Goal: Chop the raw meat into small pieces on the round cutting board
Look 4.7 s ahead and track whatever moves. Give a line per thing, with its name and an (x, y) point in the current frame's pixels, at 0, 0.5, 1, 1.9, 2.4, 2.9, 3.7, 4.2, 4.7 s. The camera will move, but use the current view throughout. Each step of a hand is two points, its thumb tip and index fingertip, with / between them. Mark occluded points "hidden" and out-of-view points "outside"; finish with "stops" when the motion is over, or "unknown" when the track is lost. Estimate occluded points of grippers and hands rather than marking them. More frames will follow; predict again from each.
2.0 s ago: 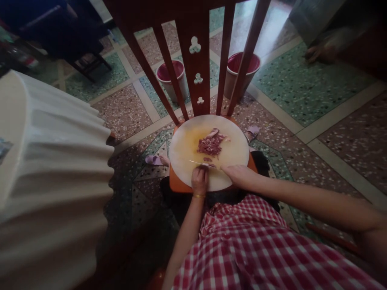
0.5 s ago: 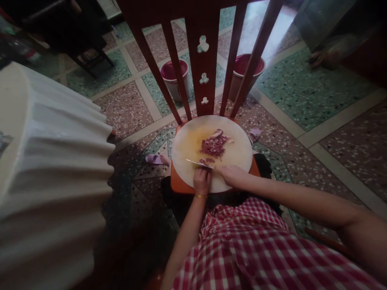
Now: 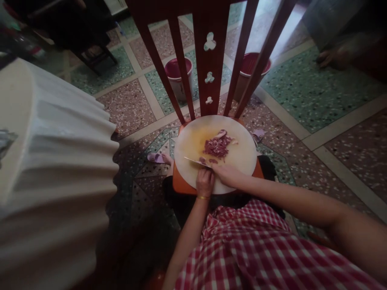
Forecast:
kitchen knife: (200, 164) (220, 157) (211, 167) (208, 163) (213, 166) (204, 163) (218, 163) (196, 157) (214, 166)
small piece of raw meat: (205, 167) (211, 162) (209, 166) stops
left hand: (212, 173)/(213, 171) (215, 167)/(215, 162) (213, 172)/(215, 164) (212, 171)/(214, 164) (213, 172)/(214, 167) (213, 171)/(213, 165) (213, 170)/(214, 167) (212, 170)/(213, 170) (213, 171)/(213, 170)
right hand: (219, 174)/(213, 167) (239, 170)/(235, 166) (231, 177)/(228, 174) (223, 173)/(218, 168) (238, 180)/(230, 171) (221, 171)/(214, 165) (237, 176)/(228, 167) (214, 169)/(210, 163) (235, 179)/(226, 171)

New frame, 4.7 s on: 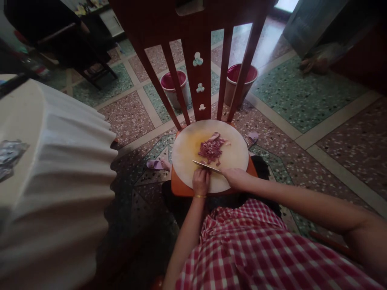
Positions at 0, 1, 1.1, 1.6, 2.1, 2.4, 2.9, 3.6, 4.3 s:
kitchen knife: (209, 167) (215, 164) (213, 169) (206, 170) (205, 160) (205, 160) (199, 163) (205, 162) (191, 159)
fatty strip of raw meat: (215, 137) (215, 137) (215, 137) (194, 129) (203, 166) (205, 165) (203, 167) (204, 164) (198, 165)
left hand: (208, 172)/(208, 171) (200, 144)/(201, 142) (209, 139)/(207, 136) (195, 133)/(196, 134) (205, 171)/(200, 163) (207, 170)/(208, 165) (206, 170)/(206, 163) stops
right hand: (228, 178)/(220, 171) (235, 176)/(224, 167) (233, 178)/(222, 170) (227, 176)/(217, 172) (225, 170)/(216, 161) (225, 170)/(215, 161) (216, 170)/(212, 167) (222, 168)/(214, 163) (208, 167)/(206, 166)

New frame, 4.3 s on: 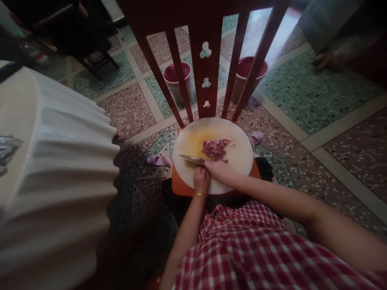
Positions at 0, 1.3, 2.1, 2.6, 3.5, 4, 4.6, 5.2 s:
kitchen knife: (193, 160) (211, 162) (212, 163) (194, 161) (208, 165) (209, 162) (196, 165) (199, 163)
fatty strip of raw meat: (201, 166) (203, 166) (204, 165) (202, 167) (210, 171) (207, 167) (202, 170) (203, 168)
left hand: (207, 171)/(209, 165) (207, 171)/(208, 166) (207, 170)/(207, 166) (205, 170)/(207, 168) (213, 179)/(215, 174) (210, 173)/(207, 167) (208, 173)/(208, 168) (208, 172)/(209, 170)
right hand: (211, 169)/(209, 167) (233, 174)/(223, 166) (229, 172)/(223, 167) (211, 169)/(208, 165) (231, 176)/(223, 168) (229, 174)/(221, 166) (213, 174)/(211, 172) (215, 171)/(211, 168)

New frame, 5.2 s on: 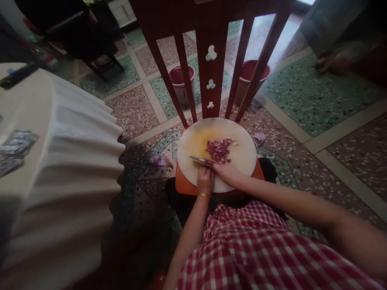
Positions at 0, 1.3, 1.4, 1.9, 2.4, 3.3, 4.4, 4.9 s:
kitchen knife: (203, 162) (208, 163) (212, 160) (196, 162) (200, 163) (209, 165) (197, 163) (193, 161)
right hand: (218, 170)/(214, 166) (223, 170)/(217, 165) (230, 172)/(223, 166) (217, 171)/(213, 167) (217, 170)/(213, 166) (226, 175)/(219, 168) (217, 172)/(213, 169) (212, 170)/(209, 167)

